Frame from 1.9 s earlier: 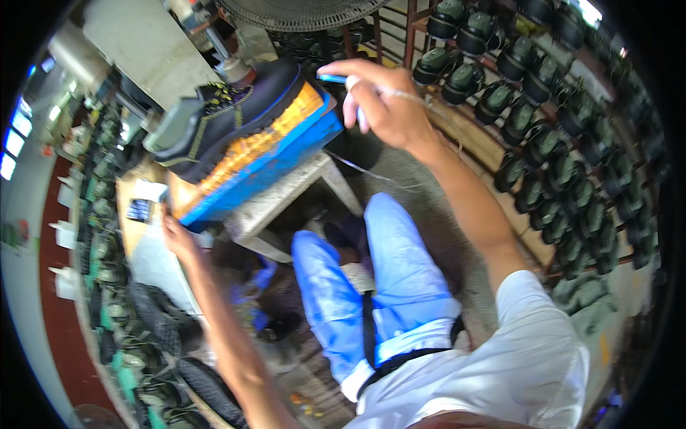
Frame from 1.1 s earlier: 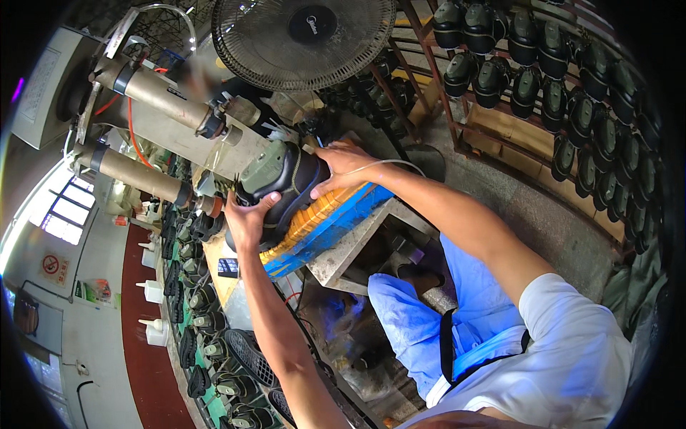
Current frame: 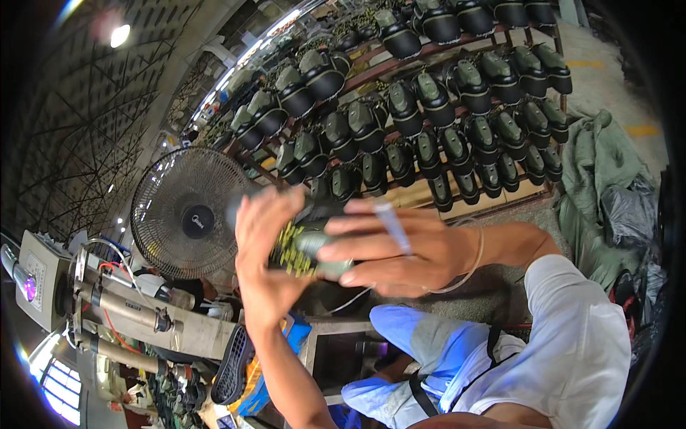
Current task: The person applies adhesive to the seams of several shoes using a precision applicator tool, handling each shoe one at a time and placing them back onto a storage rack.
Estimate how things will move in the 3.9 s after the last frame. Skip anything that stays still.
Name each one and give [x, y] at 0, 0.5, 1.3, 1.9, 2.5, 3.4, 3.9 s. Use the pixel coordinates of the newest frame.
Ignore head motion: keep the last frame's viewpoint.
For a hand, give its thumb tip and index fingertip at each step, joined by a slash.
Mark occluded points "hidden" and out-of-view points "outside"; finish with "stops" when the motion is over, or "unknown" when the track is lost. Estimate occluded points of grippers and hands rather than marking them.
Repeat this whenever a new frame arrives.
black shoe upper on green last: [305, 245] [364, 35] [356, 53] hidden hidden hidden hidden
black shoe upper on green last: [294, 92] [294, 92] [276, 108] [276, 408] [226, 357] [225, 361] [225, 356]
blue-tipped applicator pen with tube: [393, 227] [369, 7] [292, 75] [237, 368] [246, 306] hidden hidden
black rubber sole: [233, 365] [233, 365] [233, 365] [233, 365] [233, 365] [233, 353] [215, 371]
left hand: [331, 256]/[297, 199] [300, 238]/[291, 220] [308, 296]/[292, 275] [315, 422]/[261, 413] [243, 395]/[207, 387] [229, 410]/[208, 393] [233, 398]/[209, 379]
right hand: [370, 279]/[347, 272] [350, 29]/[350, 16] [291, 116]/[276, 104] [288, 389]/[253, 400] [258, 340]/[242, 320] [254, 345]/[238, 327] [255, 334]/[239, 319]

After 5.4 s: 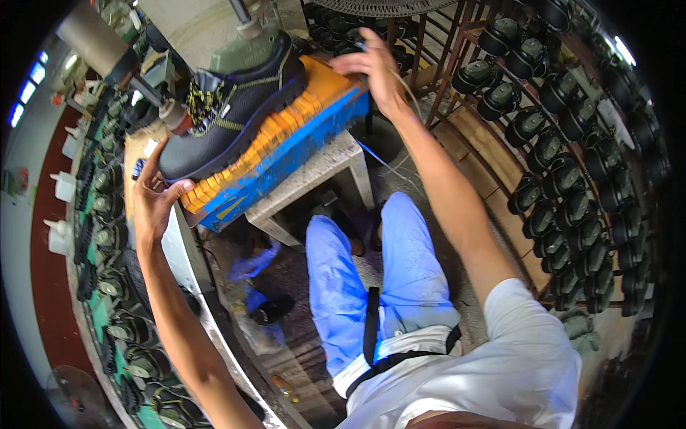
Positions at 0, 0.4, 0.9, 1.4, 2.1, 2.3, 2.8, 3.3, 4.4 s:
black shoe upper on green last: [230, 109] [254, 131] [279, 110] [237, 144] [247, 95] [258, 88] [242, 118] [250, 96] [249, 90]
blue-tipped applicator pen with tube: [367, 47] [379, 131] [338, 177] [273, 184] [331, 111] [328, 130] [268, 163] [295, 121] [312, 126]
orange and blue turntable block: [277, 142] [290, 176] [294, 161] [257, 194] [274, 151] [282, 159] [267, 173] [286, 148] [277, 149]
black rubber sole: [247, 137] [265, 216] [276, 161] [231, 212] [252, 129] [259, 136] [240, 165] [261, 123] [306, 109]
left hand: [192, 182]/[168, 139] [290, 215]/[255, 197] [381, 199]/[365, 172] [231, 238]/[230, 220] [212, 169]/[175, 153] [221, 145]/[194, 132] [191, 210]/[195, 194] [178, 190]/[187, 175] [259, 228]/[248, 212]
right hand: [370, 39]/[360, 29] [393, 133]/[374, 129] [346, 191]/[336, 177] [279, 189]/[268, 184] [328, 117]/[320, 105] [331, 144]/[321, 128] [278, 172]/[264, 162] [302, 124]/[287, 116] [294, 151]/[295, 123]

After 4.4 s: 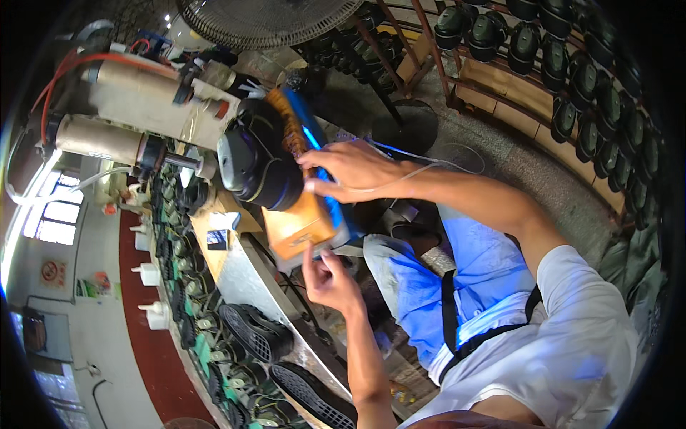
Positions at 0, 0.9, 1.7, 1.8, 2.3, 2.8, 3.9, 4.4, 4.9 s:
black shoe upper on green last: [257, 156] [220, 198] hidden hidden outside outside hidden hidden hidden
black shoe upper on green last: hidden hidden hidden hidden hidden hidden [254, 238] [258, 160] [257, 164]
blue-tipped applicator pen with tube: [318, 159] [315, 86] hidden hidden hidden hidden [296, 88] [305, 98] [302, 98]
orange and blue turntable block: [305, 188] [322, 167] [314, 181] stops
black rubber sole: [287, 161] [262, 162] [262, 162] [262, 162] [262, 162] [262, 162] [262, 162] [262, 162] [260, 179]
left hand: [317, 256]/[304, 246] [216, 238]/[211, 205] unknown
right hand: [313, 186]/[306, 163] [296, 132]/[297, 100] outside unknown

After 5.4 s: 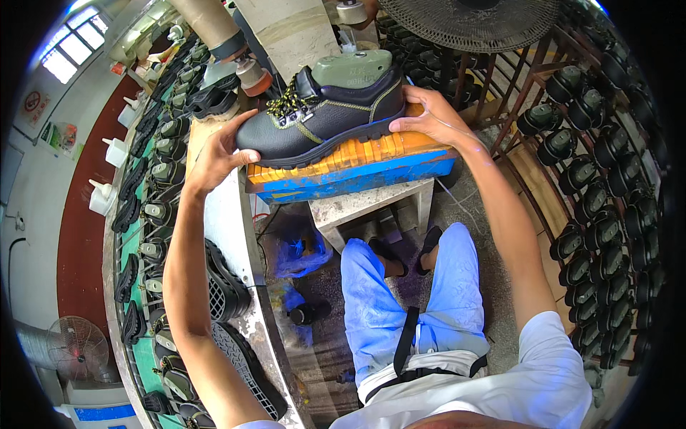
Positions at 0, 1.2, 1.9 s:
black rubber sole: [327, 146] [343, 142] [347, 137]
left hand: [262, 156]/[256, 108] [265, 157]/[249, 114] [261, 173]/[246, 115]
right hand: [391, 128]/[385, 98] [387, 105]/[378, 84] [385, 114]/[383, 87]

